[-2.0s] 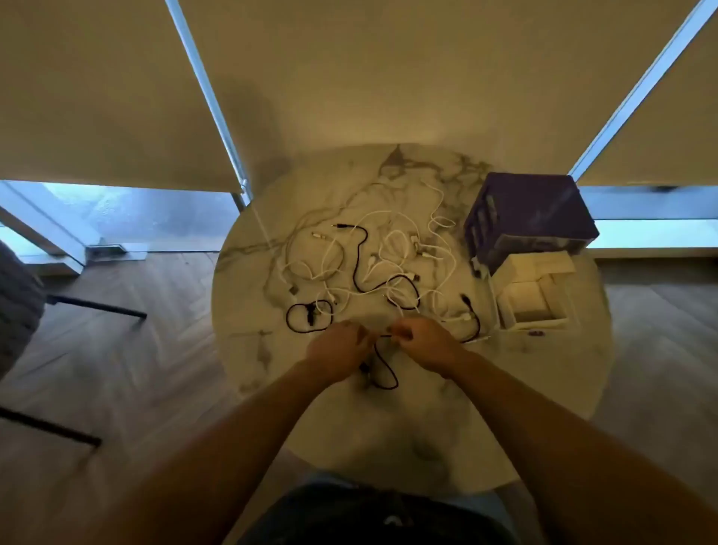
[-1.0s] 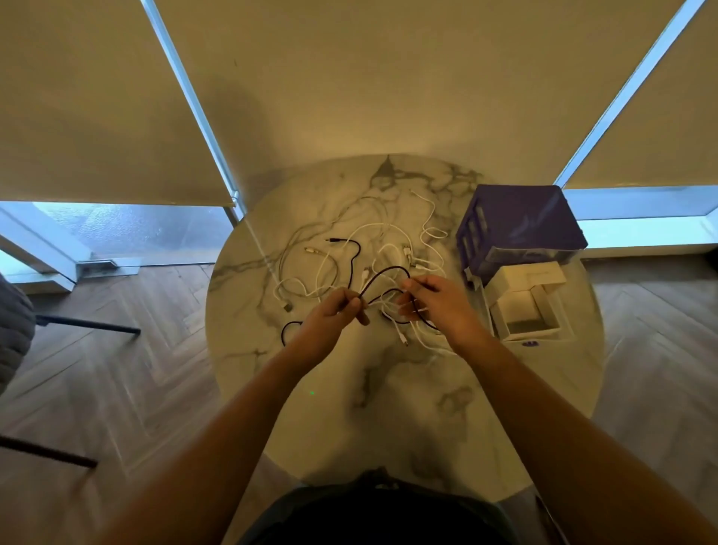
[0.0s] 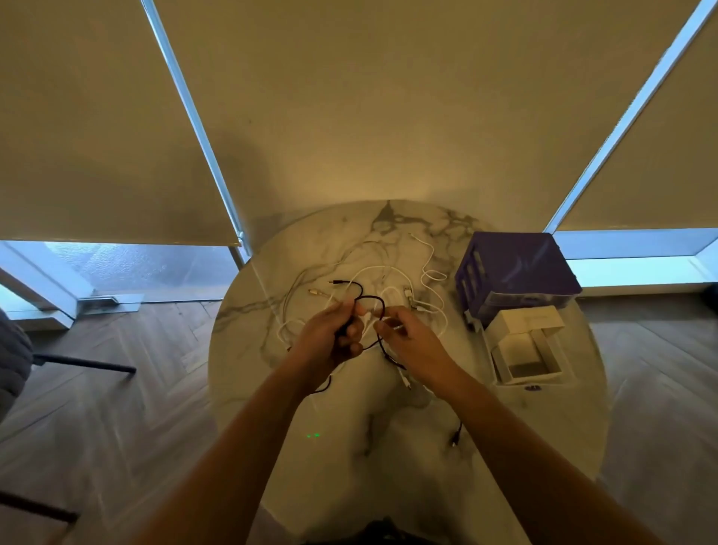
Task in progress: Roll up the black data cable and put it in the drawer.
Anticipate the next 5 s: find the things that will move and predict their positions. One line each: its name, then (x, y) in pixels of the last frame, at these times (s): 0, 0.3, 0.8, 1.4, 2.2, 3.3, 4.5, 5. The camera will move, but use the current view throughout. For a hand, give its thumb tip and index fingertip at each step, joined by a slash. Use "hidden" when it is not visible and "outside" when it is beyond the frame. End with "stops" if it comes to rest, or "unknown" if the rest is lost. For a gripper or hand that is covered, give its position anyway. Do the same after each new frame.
black data cable: (377, 311) (364, 304) (348, 317) (369, 301) (356, 287) (371, 302) (377, 306) (379, 308)
left hand: (351, 299)/(366, 315) (337, 287)/(362, 289) (333, 280)/(350, 275) (357, 288)/(377, 312) (341, 260)/(368, 262) (364, 280)/(361, 311) (369, 287)/(371, 292) (375, 295)/(373, 289)
right hand: (377, 321)/(375, 314) (374, 328)/(375, 342) (361, 336)/(347, 328) (379, 284)/(374, 286) (383, 313)/(371, 294) (386, 292)/(381, 291) (390, 296)/(389, 305) (391, 301)/(387, 314)

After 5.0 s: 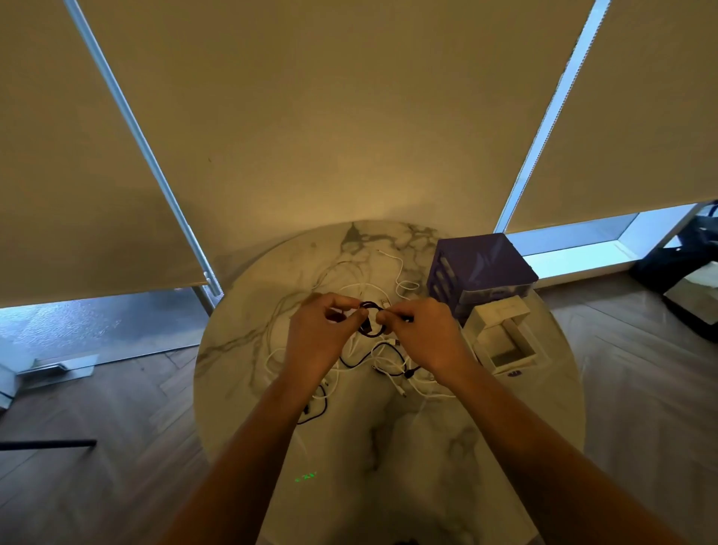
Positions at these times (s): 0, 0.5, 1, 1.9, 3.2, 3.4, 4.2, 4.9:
black data cable: (370, 318) (381, 316) (376, 288) (411, 313) (399, 335) (385, 335) (392, 343) (394, 344)
left hand: (364, 307)/(362, 302) (376, 301)/(385, 309) (361, 276)/(370, 282) (402, 309)/(405, 306) (389, 333)/(388, 327) (375, 330)/(372, 322) (384, 337)/(383, 329) (384, 338)/(388, 334)
right hand: (380, 310)/(378, 323) (390, 304)/(387, 308) (403, 309)/(393, 307) (427, 284)/(415, 281) (394, 353)/(389, 343) (392, 376)/(393, 372) (398, 361)/(397, 357) (413, 347)/(410, 343)

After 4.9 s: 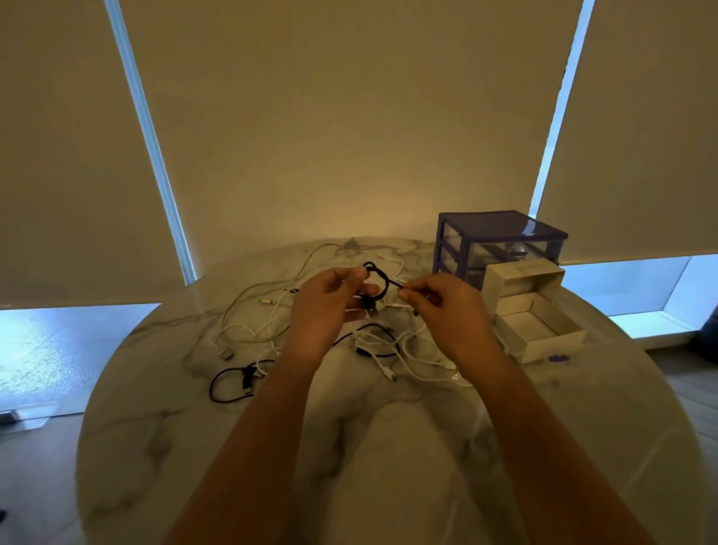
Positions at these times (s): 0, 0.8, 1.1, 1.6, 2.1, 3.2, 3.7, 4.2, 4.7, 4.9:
black data cable: (376, 284) (386, 284) (392, 288) (385, 286) (366, 285) (390, 288) (376, 289) (375, 308) (384, 300) (385, 303)
left hand: (361, 266)/(368, 271) (368, 272)/(374, 273) (377, 276)/(383, 278) (369, 271)/(371, 274) (347, 264)/(349, 266) (378, 277)/(392, 292) (358, 272)/(370, 286) (368, 285)/(375, 305) (384, 272)/(390, 294) (383, 273)/(391, 304)
right hand: (402, 290)/(399, 289) (432, 277)/(421, 273) (410, 285)/(396, 277) (387, 305)/(393, 276) (390, 360)/(379, 336) (408, 288)/(406, 281) (393, 296)/(390, 283) (393, 296)/(385, 288) (400, 281)/(395, 272) (400, 282)/(395, 278)

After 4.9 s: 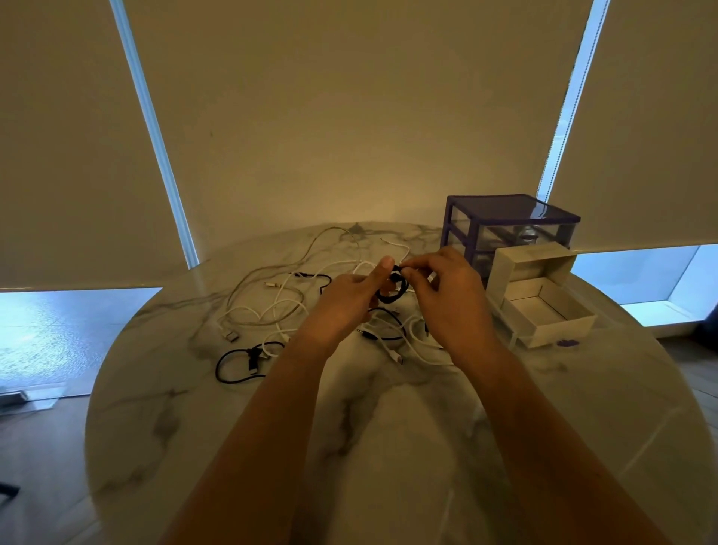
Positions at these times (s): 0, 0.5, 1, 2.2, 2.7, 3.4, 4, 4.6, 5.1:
black data cable: (393, 285) (385, 289) (389, 288) (382, 276) (394, 277) (401, 273) (423, 278) (551, 280) (526, 295)
left hand: (391, 254)/(399, 286) (387, 264)/(389, 275) (384, 269)/(386, 275) (370, 255)/(375, 258) (380, 263)/(384, 264) (381, 273)/(384, 267) (411, 272)/(411, 285) (526, 283)/(526, 284) (529, 311)/(497, 290)
right hand: (408, 264)/(402, 260) (397, 273)/(394, 267) (416, 271)/(408, 261) (385, 306)/(383, 293) (395, 300)/(398, 285) (409, 281)/(401, 265) (433, 279)/(432, 264) (568, 280)/(566, 268) (536, 279)/(545, 281)

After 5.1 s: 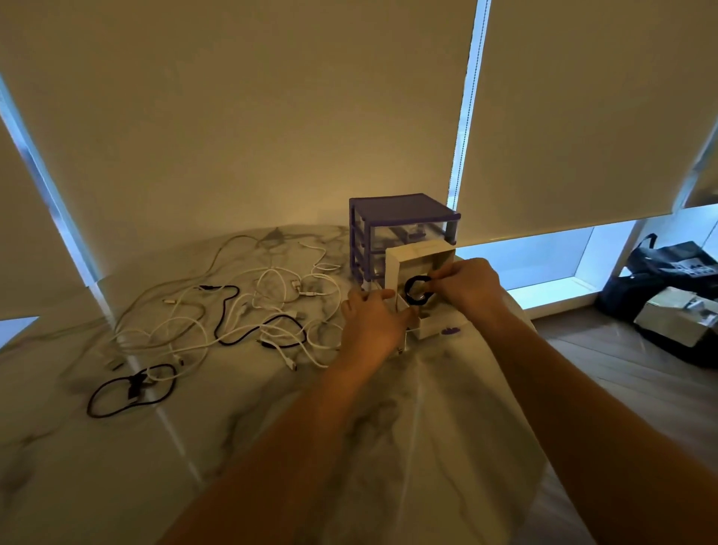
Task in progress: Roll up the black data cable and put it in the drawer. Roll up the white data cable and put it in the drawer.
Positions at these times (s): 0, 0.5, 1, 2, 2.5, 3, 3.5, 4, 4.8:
black data cable: (418, 290) (414, 305) stops
white data cable: (316, 330) (316, 330) (303, 325) (280, 315) (279, 306) (263, 296) (276, 281) (271, 284) (262, 293)
left hand: (415, 306)/(391, 288) (414, 304)/(390, 287) (363, 291)/(363, 291) (268, 326)/(255, 316) (269, 306)/(265, 307) (227, 283)/(234, 273) (235, 276)/(253, 281) (227, 275)/(240, 268) (211, 264)/(231, 272)
right hand: (424, 275)/(435, 275) (429, 284)/(438, 282) (423, 274)/(426, 284) (300, 330)/(295, 318) (294, 305)/(286, 295) (279, 299)/(277, 292) (306, 280)/(301, 280) (320, 314)/(309, 313) (263, 312)/(278, 290)

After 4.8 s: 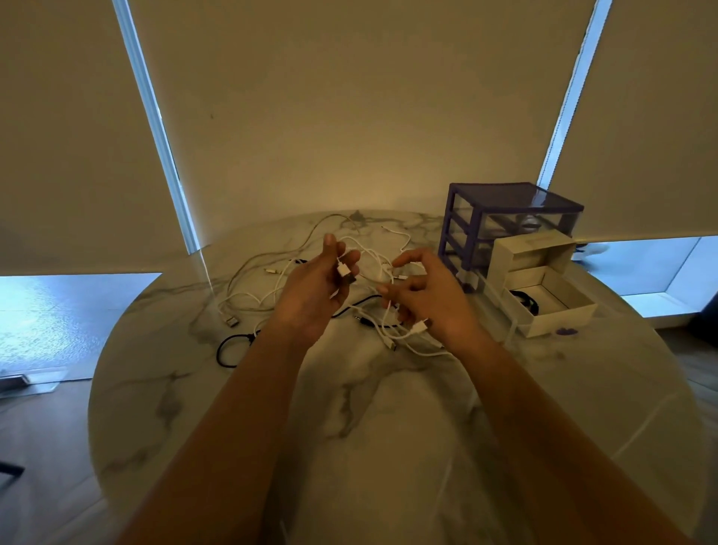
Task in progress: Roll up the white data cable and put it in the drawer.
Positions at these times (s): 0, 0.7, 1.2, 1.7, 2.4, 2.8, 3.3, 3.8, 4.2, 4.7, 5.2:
white data cable: (376, 270) (362, 284) (382, 278) (382, 271) (370, 280) (377, 282) (370, 280) (378, 280) (377, 284) (376, 289) (376, 290)
left hand: (335, 236)/(352, 246) (350, 249)/(366, 249) (376, 272)/(392, 278) (363, 263)/(379, 276) (358, 255)/(370, 278) (369, 262)/(377, 285) (362, 256)/(369, 279) (364, 264)/(374, 264) (366, 275)/(376, 266) (371, 273)/(376, 274) (371, 271)/(376, 275)
right hand: (378, 288)/(392, 268) (359, 299)/(354, 296) (402, 256)/(402, 257) (417, 254)/(418, 253) (380, 273)/(375, 267) (393, 270)/(384, 265) (377, 273)/(370, 270) (389, 274)/(387, 279) (386, 282)/(385, 287) (379, 285)/(378, 289) (382, 281)/(381, 284)

